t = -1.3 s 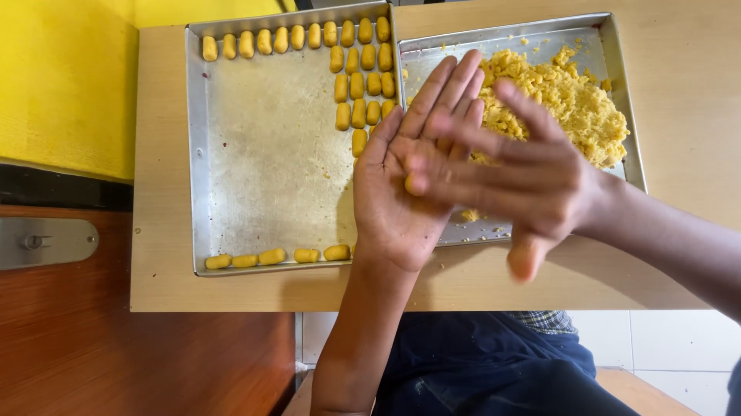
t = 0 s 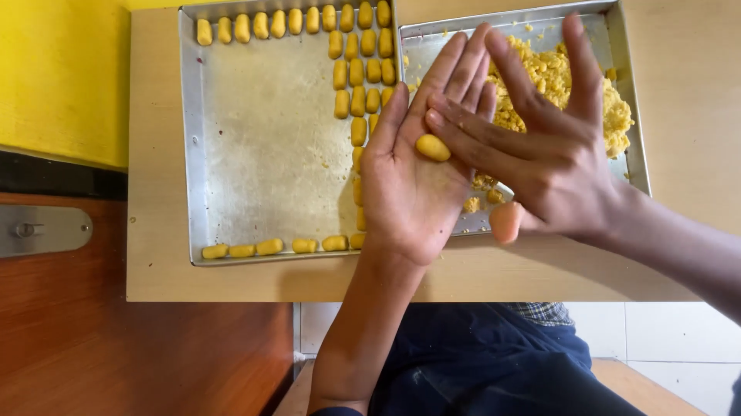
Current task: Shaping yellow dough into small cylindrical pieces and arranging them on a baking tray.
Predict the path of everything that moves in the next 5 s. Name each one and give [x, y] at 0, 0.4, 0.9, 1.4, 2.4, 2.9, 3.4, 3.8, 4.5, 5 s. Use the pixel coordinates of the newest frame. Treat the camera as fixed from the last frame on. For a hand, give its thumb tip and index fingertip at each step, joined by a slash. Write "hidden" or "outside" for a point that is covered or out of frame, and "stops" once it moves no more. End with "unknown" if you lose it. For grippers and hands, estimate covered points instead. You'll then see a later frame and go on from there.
small yellow dough cylinder: [433, 148] [417, 180] [415, 185] [426, 129] [383, 107] [340, 132] [337, 138] [336, 140] hidden hidden
left hand: [396, 85]/[462, 37] [397, 85]/[462, 40] [400, 89]/[464, 43] [394, 86]/[453, 38] [227, 138]/[260, 69] [215, 142]/[240, 78] [221, 141]/[250, 78] [226, 137]/[259, 74] [284, 123]/[295, 73] [299, 122]/[311, 77]
right hand: [503, 287]/[430, 158] [487, 305]/[428, 189] [483, 309]/[433, 202] [480, 202]/[458, 95] [374, 136]/[381, 86] [332, 154]/[348, 115] [363, 127]/[333, 131] [367, 133]/[339, 134] [440, 124]/[424, 93] [439, 133]/[453, 128]

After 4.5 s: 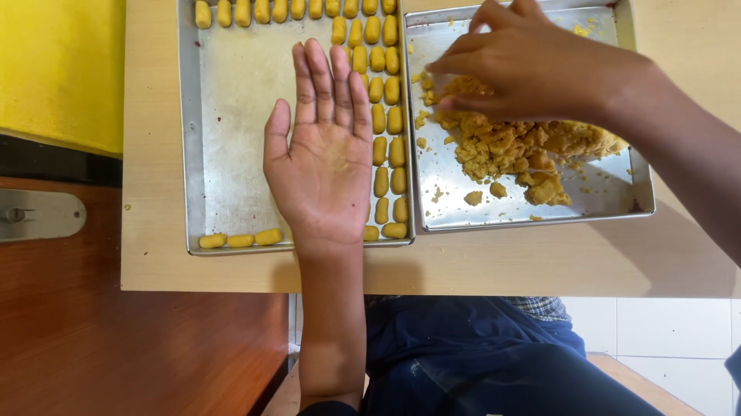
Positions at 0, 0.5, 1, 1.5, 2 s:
left hand: [285, 103]/[298, 50] [301, 102]/[314, 56] [312, 96]/[327, 49] [314, 98]/[328, 53] [322, 91]/[337, 49]
right hand: [445, 110]/[430, 78] [443, 120]/[458, 115] [444, 109]/[454, 108] [430, 112]/[437, 103] [430, 112]/[445, 122]

